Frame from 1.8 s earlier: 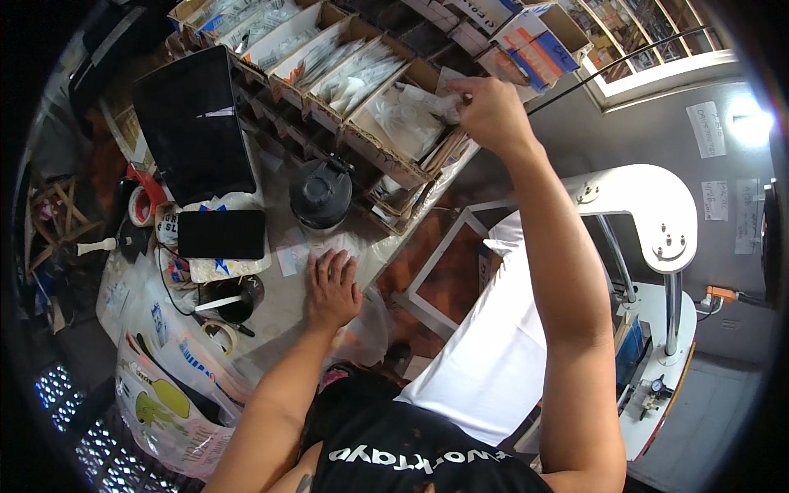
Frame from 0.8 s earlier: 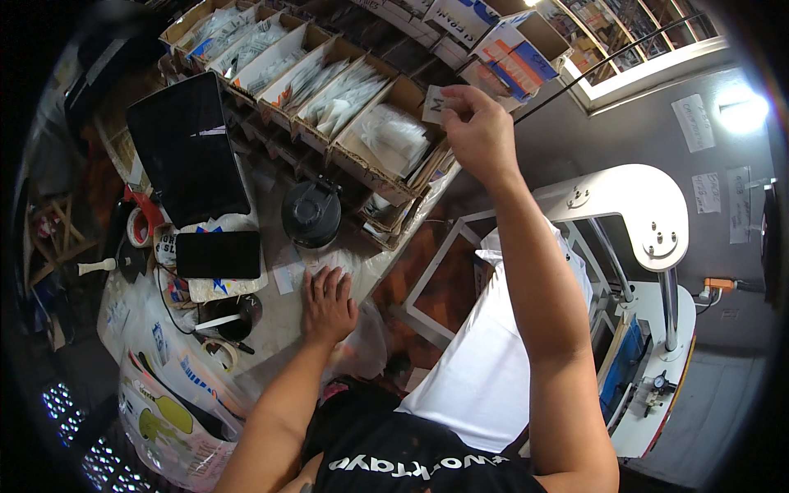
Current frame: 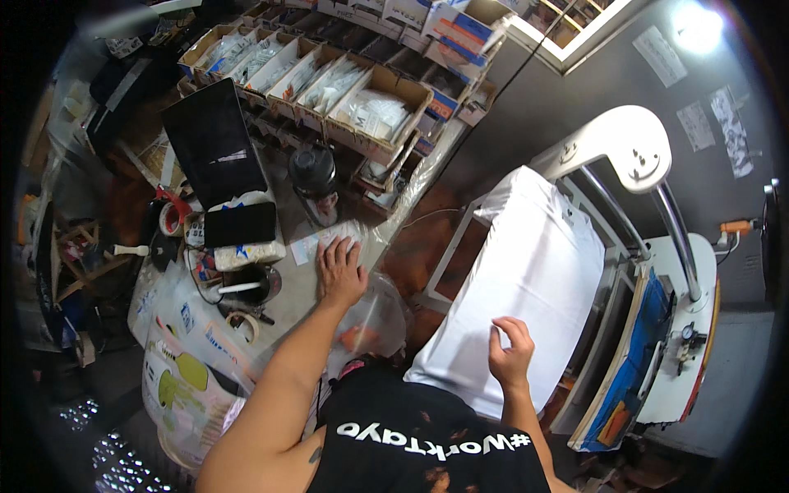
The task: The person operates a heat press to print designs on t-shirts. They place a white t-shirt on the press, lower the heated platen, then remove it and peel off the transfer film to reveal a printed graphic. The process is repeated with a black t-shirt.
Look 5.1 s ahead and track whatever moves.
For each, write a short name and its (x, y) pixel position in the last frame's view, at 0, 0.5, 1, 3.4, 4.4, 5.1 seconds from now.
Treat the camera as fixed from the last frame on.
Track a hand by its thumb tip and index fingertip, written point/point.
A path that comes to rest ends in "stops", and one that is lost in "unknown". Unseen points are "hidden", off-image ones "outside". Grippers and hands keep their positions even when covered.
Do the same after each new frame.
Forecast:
matcha graphic transfer film: (182, 391) (182, 391) (182, 391) outside (536, 308) (527, 325)
black-handled scissors: hidden hidden hidden hidden (532, 415) (512, 397)
left hand: (361, 268)/(355, 244) (351, 250)/(347, 230) (376, 282)/(376, 275) (467, 491)/(464, 480) (498, 320)/(512, 311) (518, 376)/(537, 367)
right hand: (496, 326)/(496, 320) (519, 383)/(522, 377) outside (697, 389)/(700, 388) (522, 430)/(526, 413) (509, 407)/(503, 396)

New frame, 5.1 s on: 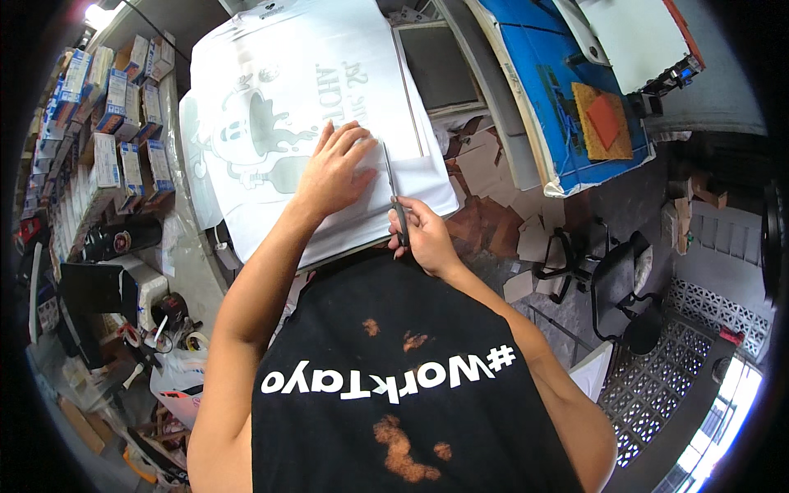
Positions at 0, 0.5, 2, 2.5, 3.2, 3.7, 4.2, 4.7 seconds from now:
matcha graphic transfer film: (290, 129) (286, 130) (289, 158) (309, 111) (299, 104) (297, 105) (296, 101) (302, 119)
black-handled scissors: (394, 197) (396, 205) (401, 118) (423, 181) (395, 205) (393, 189) (398, 205) (392, 170)
left hand: (370, 172)/(376, 144) (371, 164)/(377, 154) (374, 212)/(380, 192) (310, 162)/(299, 122) (364, 166)/(371, 160) (365, 168)/(372, 159) (366, 164)/(371, 156) (371, 171)/(376, 166)
right hand: (389, 214)/(391, 203) (392, 220)/(392, 208) (394, 127)/(394, 129) (422, 195)/(418, 183) (388, 216)/(391, 208) (388, 199)/(388, 197) (391, 220)/(394, 214) (387, 182)/(386, 180)

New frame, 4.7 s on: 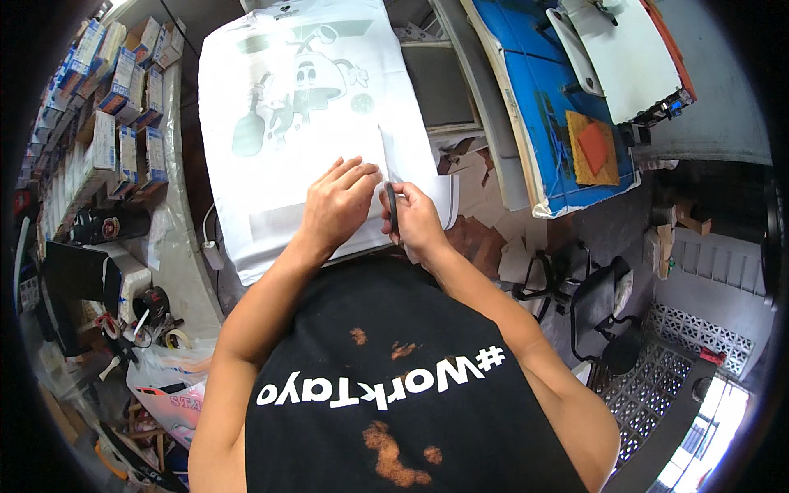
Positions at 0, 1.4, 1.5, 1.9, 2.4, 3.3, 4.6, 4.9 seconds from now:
matcha graphic transfer film: (308, 123) (316, 165) (314, 164) (316, 169) (312, 174) (262, 170) (265, 120) (263, 121)
black-handled scissors: (388, 182) (388, 121) (386, 121) (389, 112) (391, 110) (403, 158) (369, 199) (368, 202)
left hand: (370, 181)/(375, 177) (375, 237)/(381, 231) (373, 241)/(378, 235) (370, 254)/(375, 246) (367, 265)/(372, 258) (258, 288)/(257, 264) (332, 166)/(324, 135) (333, 165)/(338, 150)
right hand: (382, 194)/(381, 191) (382, 129)/(375, 127) (383, 129)/(376, 129) (380, 114)/(380, 120) (381, 111)/(381, 120) (399, 167)/(398, 165) (366, 210)/(364, 206) (365, 213)/(366, 210)

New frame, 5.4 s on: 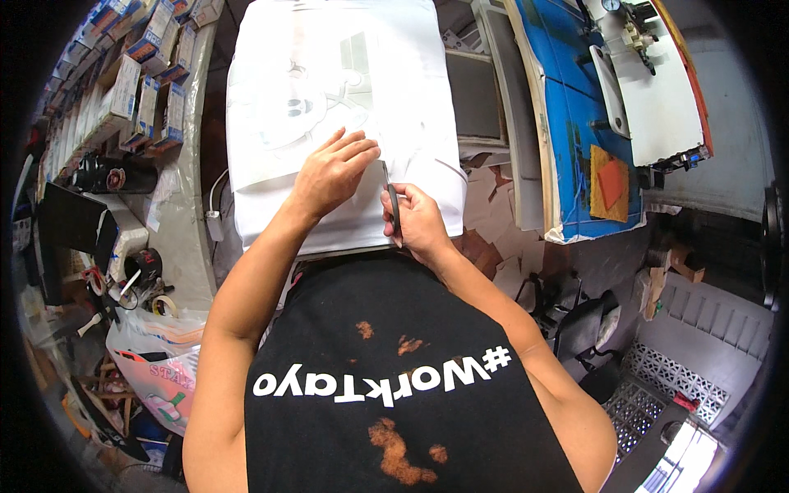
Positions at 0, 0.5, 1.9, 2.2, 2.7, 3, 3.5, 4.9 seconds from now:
matcha graphic transfer film: (296, 108) (295, 120) (297, 153) (297, 141) (297, 141) (297, 141) (297, 141) (252, 156)
black-handled scissors: (390, 186) (391, 172) (388, 116) (388, 98) (399, 90) (405, 85) (339, 136) hidden
bunch of thin film strips: (441, 158) (441, 158) (441, 158) (441, 158) (450, 86) (462, 85) (91, 158) hidden
left hand: (362, 161)/(375, 151) (366, 168)/(381, 157) (363, 207)/(375, 199) (398, 134)/(401, 110) (423, 117)/(425, 112) (468, 110)/(472, 110) (94, 196)/(90, 182) (149, 159)/(168, 109)
right hand: (382, 192)/(382, 193) (383, 176)/(381, 175) (381, 123)/(381, 125) (380, 122)/(380, 121) (380, 126)/(383, 121) (390, 135)/(401, 123) (353, 170)/(355, 122) (508, 132)/(536, 41)

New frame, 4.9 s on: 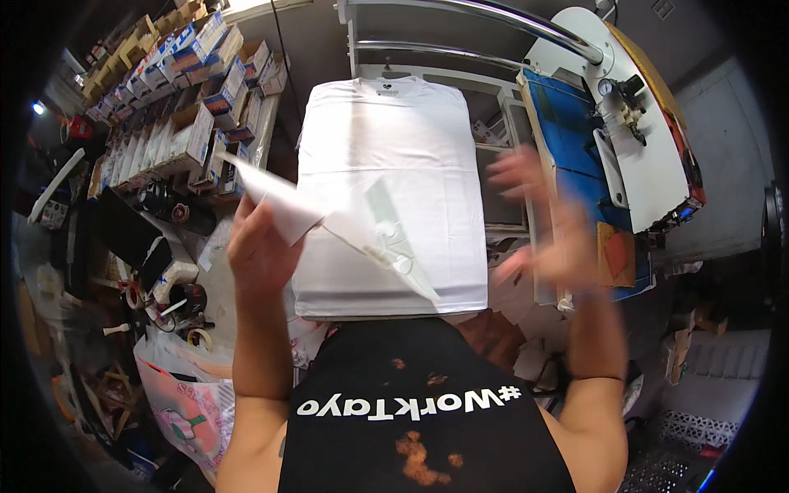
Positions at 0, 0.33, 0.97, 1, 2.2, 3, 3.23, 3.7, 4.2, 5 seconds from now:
matcha graphic transfer film: (330, 224) (383, 169) (395, 191) stops
left hand: (261, 206)/(278, 172) (385, 124)/(386, 111) (375, 241)/(371, 214) (375, 241)/(371, 215) (340, 264)/(342, 247) (330, 305)/(338, 290) (334, 261)/(337, 244) (335, 261)/(336, 242) (333, 263)/(335, 246) (336, 269)/(337, 252)
right hand: (521, 222)/(543, 147) (421, 183)/(420, 182) (443, 244)/(453, 225) (444, 249)/(453, 230) (450, 263)/(457, 245) (473, 297)/(473, 288) (455, 261)/(456, 250) (449, 265)/(453, 251) stops

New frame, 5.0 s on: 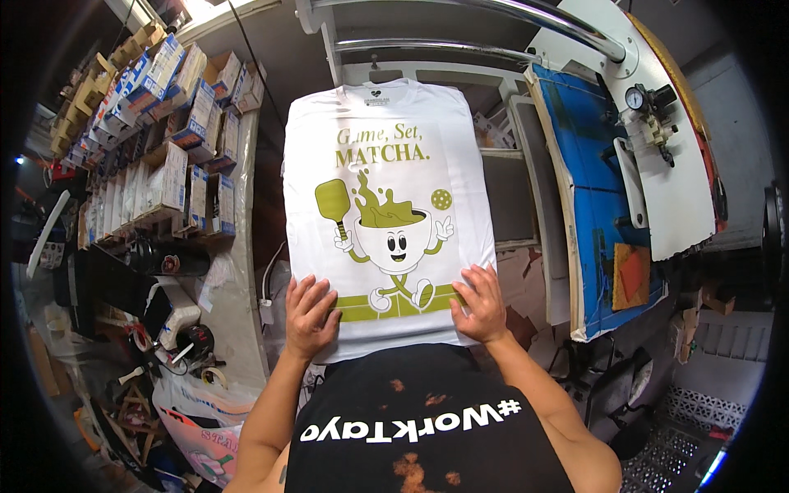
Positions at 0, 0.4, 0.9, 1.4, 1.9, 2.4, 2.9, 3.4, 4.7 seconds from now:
white t-shirt: (391, 216) (391, 216) (391, 216) (392, 228) (391, 231) (392, 229) (396, 231) (394, 225) (394, 238)
left hand: (336, 313)/(335, 296) (336, 313)/(334, 296) (332, 307)/(329, 290) (279, 306)/(286, 306) (285, 324)/(289, 318) (283, 331)/(285, 314) (283, 328)/(284, 312) (286, 261)/(298, 264) (335, 325)/(335, 315)
right hand: (456, 301)/(457, 285) (457, 302)/(458, 286) (465, 291)/(469, 277) (505, 287)/(502, 288) (513, 295)/(507, 291) (518, 296)/(513, 289) (510, 295)/(506, 289) (497, 237)/(483, 243) (460, 316)/(463, 303)

